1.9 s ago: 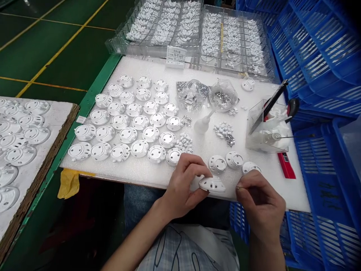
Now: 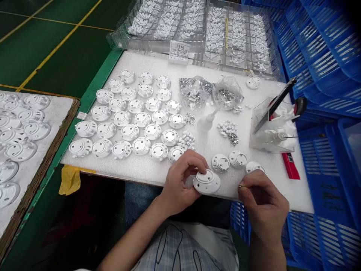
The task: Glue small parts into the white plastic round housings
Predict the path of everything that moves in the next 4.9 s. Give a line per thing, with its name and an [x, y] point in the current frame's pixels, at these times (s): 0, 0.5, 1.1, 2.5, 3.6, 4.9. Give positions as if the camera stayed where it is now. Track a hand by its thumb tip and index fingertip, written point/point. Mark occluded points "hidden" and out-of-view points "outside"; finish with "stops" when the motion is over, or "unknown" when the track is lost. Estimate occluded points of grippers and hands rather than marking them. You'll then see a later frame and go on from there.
white round plastic housing: [206, 182] [200, 180] [211, 181] [213, 183] [215, 180] [209, 192]
small metal pin: [240, 186] [240, 186] [240, 186] [223, 183] hidden hidden
left hand: [217, 181]/[205, 178] [209, 184]/[205, 179] [214, 181]/[219, 180] [217, 181]/[221, 182] [217, 184]/[224, 177] [222, 227]/[218, 187]
right hand: [238, 183]/[240, 191] [237, 183]/[240, 191] [238, 184]/[240, 190] [222, 185]/[224, 190] [220, 180]/[227, 181] [220, 183]/[218, 183]

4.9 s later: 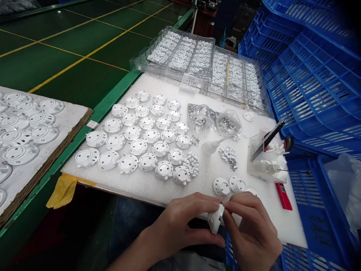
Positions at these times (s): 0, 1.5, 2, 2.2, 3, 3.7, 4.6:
white round plastic housing: [216, 218] [219, 196] [218, 197] [219, 197] [219, 196] [219, 196] [216, 198]
translucent glue bottle: hidden [279, 186] [268, 188] [267, 188] [266, 188] [266, 188] [259, 164]
left hand: [229, 259]/[227, 213] [222, 188]/[212, 191] [222, 189]/[212, 192] [223, 190]/[212, 192] [223, 188]/[213, 192] [223, 188]/[212, 191] [219, 193]/[211, 195]
right hand: [225, 208]/[224, 209] [284, 179]/[273, 199] [261, 178]/[263, 201] [259, 178]/[260, 200] [257, 177]/[261, 202] [256, 177]/[260, 201] [245, 172]/[241, 162]

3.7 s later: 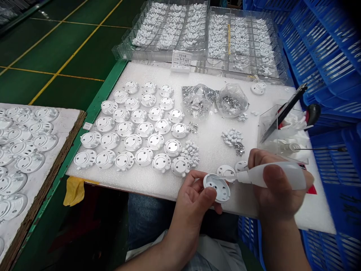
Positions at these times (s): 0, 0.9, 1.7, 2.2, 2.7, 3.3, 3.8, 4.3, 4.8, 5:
white round plastic housing: [217, 188] [214, 190] [213, 196] [217, 194] [219, 194] [217, 194] [220, 194] [220, 194] [220, 194] [221, 200]
translucent glue bottle: [274, 175] [265, 146] [212, 130] stops
long thin metal needle: [303, 148] hidden hidden hidden [267, 183] [257, 180] [288, 165] [318, 150] stops
left hand: [218, 180]/[212, 182] [213, 186]/[210, 186] [214, 197]/[209, 189] [222, 194]/[211, 188] [223, 193]/[212, 188] [221, 192]/[212, 188] [224, 191]/[215, 188] [223, 191]/[213, 188] [225, 194]/[216, 186] [235, 211]/[223, 191]
right hand: [260, 163]/[269, 189] [247, 159]/[244, 147] unknown

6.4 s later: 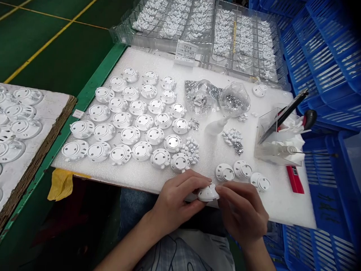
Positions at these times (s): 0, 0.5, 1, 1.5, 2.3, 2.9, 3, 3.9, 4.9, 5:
left hand: [208, 194]/[214, 190] [205, 194]/[214, 191] [205, 194]/[214, 191] [212, 193]/[217, 193] [215, 197]/[218, 193] [216, 198]/[217, 192] [216, 198]/[217, 192] [216, 198]/[216, 191] [215, 201]/[210, 194] [214, 202]/[209, 194]
right hand: [222, 190]/[214, 190] [221, 190]/[211, 192] [222, 190]/[211, 192] [221, 190]/[220, 192] [223, 189]/[218, 194] [222, 191]/[219, 194] [221, 190]/[219, 194] [217, 192]/[218, 193] [213, 192]/[209, 193] [216, 197]/[209, 199]

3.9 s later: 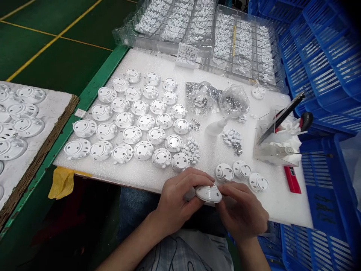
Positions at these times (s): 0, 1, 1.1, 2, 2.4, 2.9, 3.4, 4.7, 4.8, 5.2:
white round plastic housing: [209, 194] [207, 196] [206, 196] [200, 192] [204, 188] stops
translucent glue bottle: [214, 129] [214, 129] [214, 129] [276, 141] [270, 144] [263, 176] [257, 175] stops
left hand: [216, 196]/[216, 189] [216, 198]/[210, 192] [215, 200]/[209, 192] [202, 190]/[203, 190] [203, 189]/[210, 188] [202, 186]/[210, 186] stops
right hand: [217, 191]/[218, 192] [213, 190]/[210, 191] [216, 196]/[210, 198] [287, 135]/[262, 136] [291, 139]/[259, 149] [272, 165]/[259, 186] [263, 161]/[256, 186] [264, 161]/[257, 186] [266, 160]/[258, 187] [268, 162]/[257, 187]

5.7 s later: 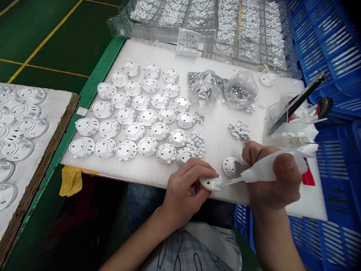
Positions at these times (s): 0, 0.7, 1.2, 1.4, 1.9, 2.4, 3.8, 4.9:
white round plastic housing: [212, 183] [212, 183] [212, 183] [212, 183] [212, 183] [210, 187] [210, 191] [208, 190]
translucent glue bottle: [271, 168] [274, 166] [273, 168] [272, 169] [296, 154] [255, 110] hidden hidden
tiny insert part: hidden hidden hidden hidden hidden hidden [199, 124] [204, 140]
left hand: [209, 181]/[218, 181] [208, 181]/[220, 181] [209, 181]/[218, 181] [209, 181]/[218, 181] [208, 182]/[219, 183] [202, 186]/[216, 186] [203, 188]/[215, 190] [205, 189]/[216, 188]
right hand: [279, 154]/[267, 181] [294, 151]/[270, 178] [281, 156]/[266, 180] [278, 157]/[266, 180] [339, 148]/[272, 167] [236, 122]/[242, 115] [201, 124]/[205, 131] [202, 137]/[205, 144]

